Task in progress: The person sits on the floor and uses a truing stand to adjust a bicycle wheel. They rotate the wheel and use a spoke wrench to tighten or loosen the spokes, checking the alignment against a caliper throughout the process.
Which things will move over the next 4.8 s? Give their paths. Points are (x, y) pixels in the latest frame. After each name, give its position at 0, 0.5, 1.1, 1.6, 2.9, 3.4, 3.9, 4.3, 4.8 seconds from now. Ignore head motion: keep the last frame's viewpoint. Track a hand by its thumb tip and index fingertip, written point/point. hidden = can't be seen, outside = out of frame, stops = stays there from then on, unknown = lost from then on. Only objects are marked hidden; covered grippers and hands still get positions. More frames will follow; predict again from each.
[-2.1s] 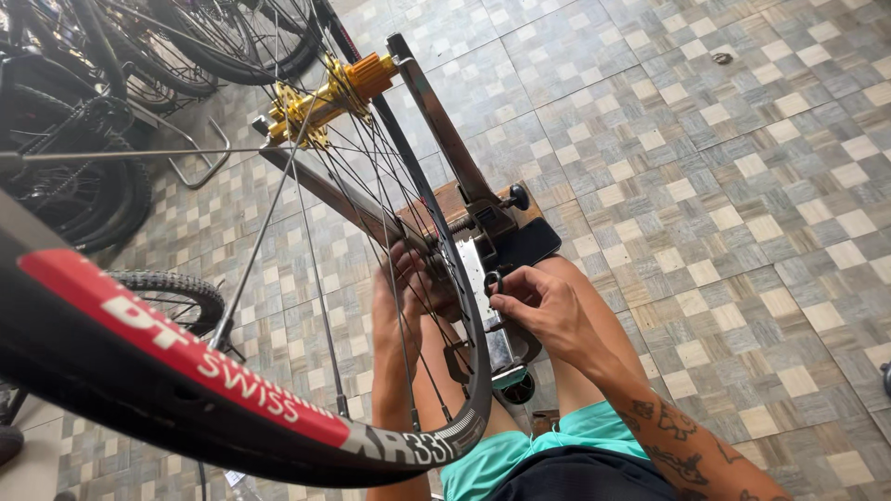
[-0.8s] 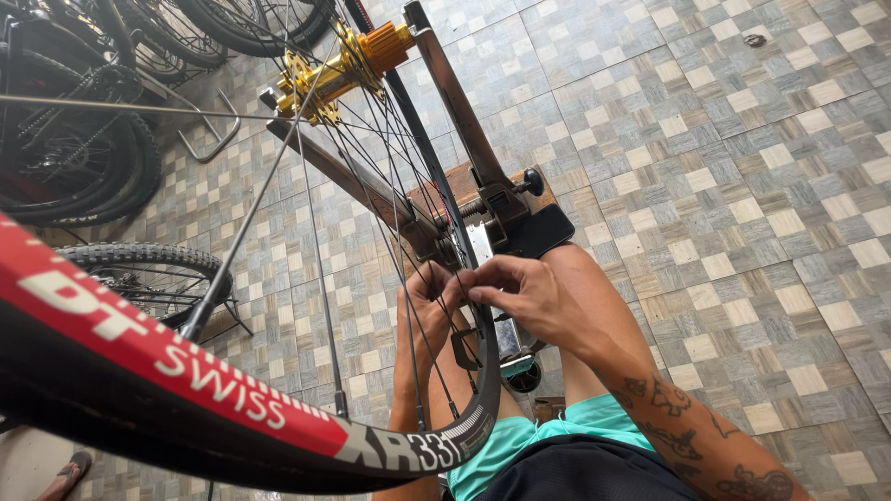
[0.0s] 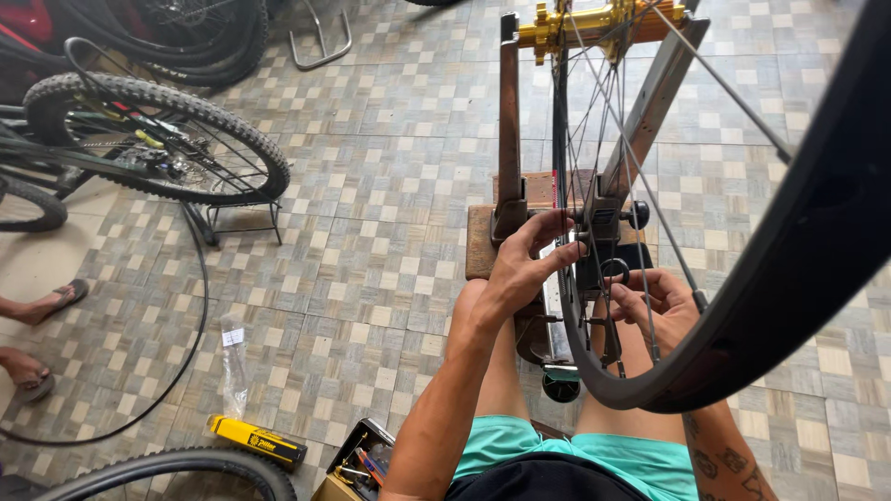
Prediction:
black bicycle wheel with gold hub: (599, 28) (563, 32) (567, 32) (573, 26) stops
small black loop spoke wrench: (614, 274) (599, 271) (601, 272) (601, 277) (601, 275) (618, 266) (625, 258) hidden hidden
left hand: (580, 250)/(567, 213) (562, 257)/(543, 213) (585, 304)/(555, 254) (520, 277)/(501, 259) (511, 279)/(498, 265) (515, 280)/(503, 267) (468, 315)/(474, 325) (471, 306)/(468, 293) (532, 262)/(541, 258)
right hand: (618, 288)/(621, 281) (603, 285)/(603, 278) (603, 291)/(604, 283) (605, 291)/(608, 282) (605, 290)/(608, 282) (618, 280)/(618, 273) (626, 251)/(633, 250) (656, 194)/(649, 205) (635, 188)/(632, 192)

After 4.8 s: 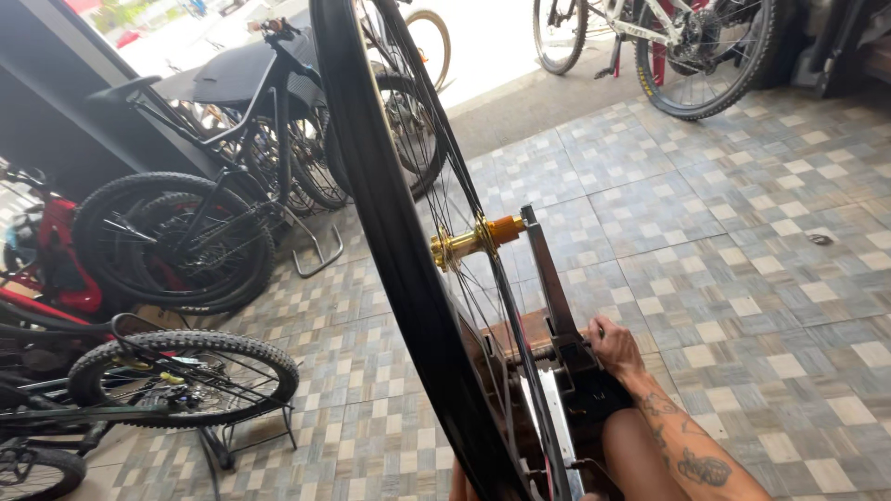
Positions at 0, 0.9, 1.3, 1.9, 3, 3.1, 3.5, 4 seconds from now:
black truing stand arm knob: (596, 331) (595, 350) (595, 350) hidden hidden hidden (602, 345) (601, 343)
left hand: (507, 429)/(517, 420) (492, 398)/(515, 391) (342, 482)/(392, 440) (414, 471)/(434, 456) outside/(504, 497) outside outside outside
right hand: (595, 321)/(594, 324) (492, 243)/(489, 226) (492, 252)/(491, 231) (510, 241)/(501, 211) (592, 332)/(600, 317) (591, 332)/(598, 318) (589, 338)/(595, 326) (594, 343)/(599, 331)

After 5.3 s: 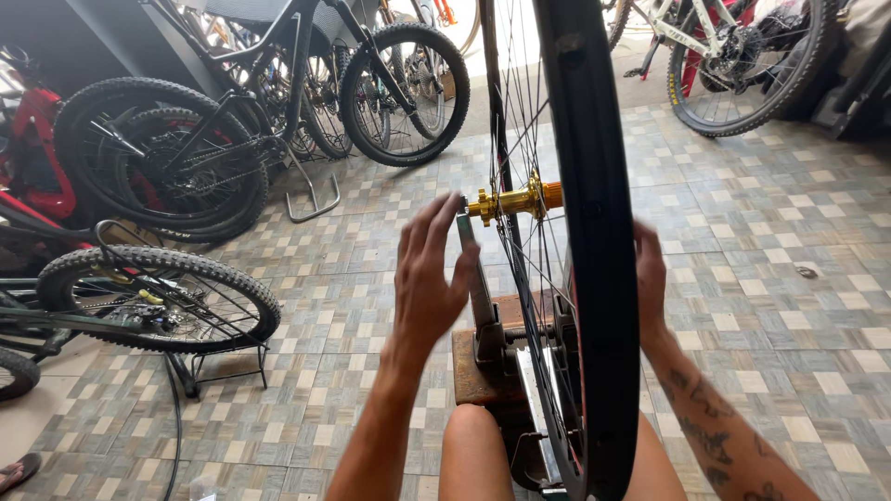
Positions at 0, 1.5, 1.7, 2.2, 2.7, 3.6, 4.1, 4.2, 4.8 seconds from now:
black bicycle wheel with gold hub: (526, 200) (523, 189) (533, 194) (531, 186) (527, 180) stops
left hand: (472, 243)/(453, 198) (487, 201)/(485, 179) (497, 206)/(495, 184) (490, 198)/(488, 177) (497, 282)/(487, 265) (450, 387)/(479, 370) (419, 382)/(443, 375) (412, 392)/(433, 386) (407, 437)/(422, 431)
right hand: (605, 246)/(614, 225) (599, 320)/(606, 312) (593, 307)/(603, 302) (600, 298)/(611, 301) (611, 316)/(622, 326) (596, 354)/(607, 349) (616, 330)/(613, 331) (618, 318)/(617, 323) (609, 302)/(617, 305)

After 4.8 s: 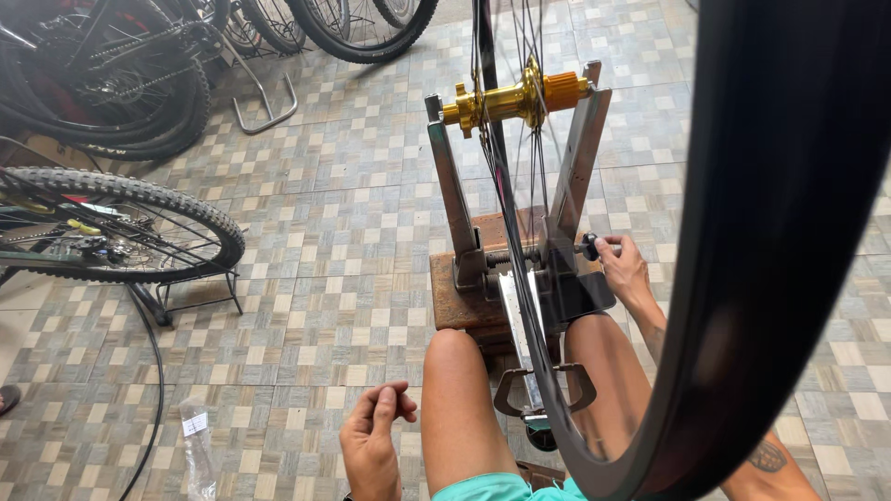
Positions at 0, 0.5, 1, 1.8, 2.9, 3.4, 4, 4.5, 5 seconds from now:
left hand: (388, 393)/(404, 385) (448, 353)/(463, 350) (498, 376)/(500, 357) (454, 303)/(457, 290) unknown
right hand: (599, 241)/(607, 243) (591, 333)/(579, 332) (569, 405)/(557, 402) (588, 295)/(583, 293) (588, 245)/(587, 242) (592, 230)/(590, 252) (592, 245)/(593, 227) (599, 261)/(590, 232) (615, 143)/(626, 100)

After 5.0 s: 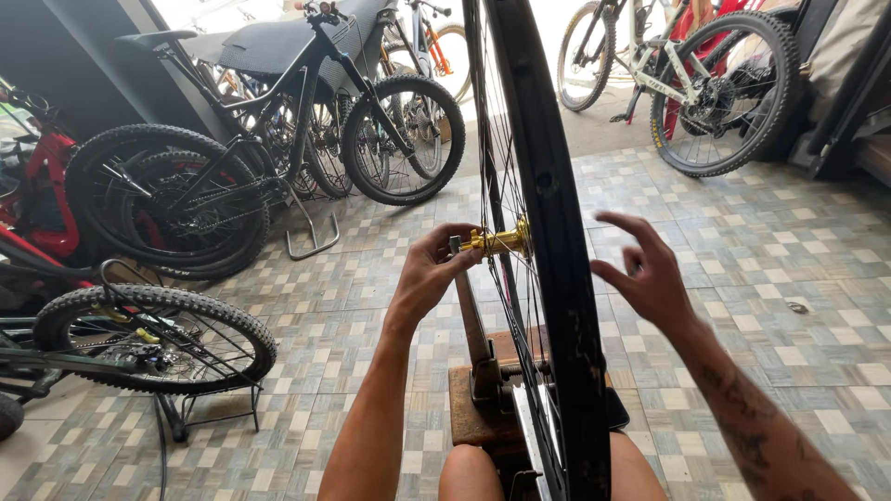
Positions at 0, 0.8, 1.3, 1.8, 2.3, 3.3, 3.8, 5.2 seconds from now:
left hand: (480, 255)/(476, 232) (480, 253)/(478, 229) (484, 254)/(481, 228) (419, 329)/(418, 311) (435, 432)/(438, 419) outside outside (480, 405)/(499, 393)
right hand: (598, 268)/(605, 235) (589, 251)/(588, 231) (592, 346)/(589, 341) (589, 342)/(590, 351) (596, 337)/(596, 359) (598, 341)/(599, 353) (596, 342)/(595, 357) outside

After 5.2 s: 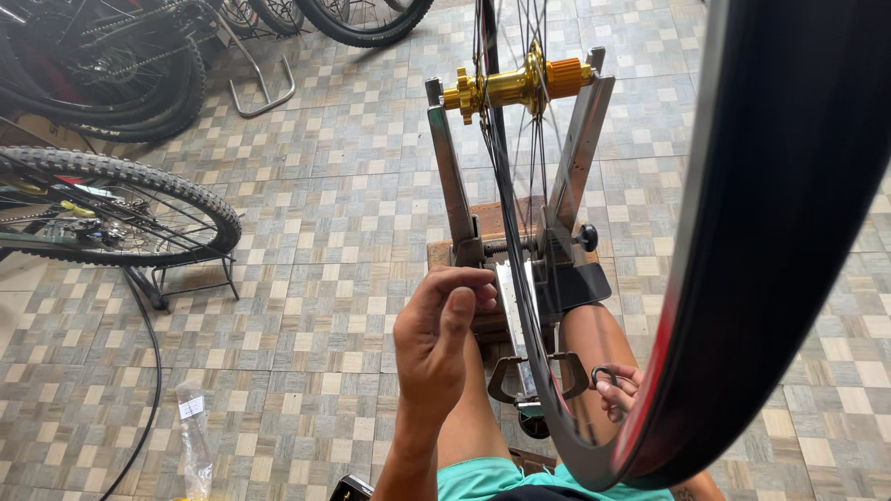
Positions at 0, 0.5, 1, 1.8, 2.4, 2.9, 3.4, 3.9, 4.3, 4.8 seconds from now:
small black loop spoke wrench: (606, 380) (600, 380) (599, 380) (559, 303) (536, 300) (531, 295) (530, 300) (548, 281) (555, 317) (537, 319)
left hand: (469, 292)/(490, 278) (515, 298)/(508, 275) (547, 309)/(544, 269) (547, 296)/(539, 269) (548, 299)/(539, 272) (519, 283)/(531, 277) (539, 307)/(518, 297) (522, 284)/(515, 261) (542, 294)/(533, 258) (534, 294)/(516, 276)
right hand: (604, 383)/(608, 369) (605, 376)/(600, 376) (613, 370)/(595, 379) (563, 322)/(557, 312) (551, 318)/(545, 307) (536, 320)/(547, 287) (540, 320)/(550, 278) (556, 296)/(551, 287) (562, 334)/(556, 318) (542, 334)/(543, 320)

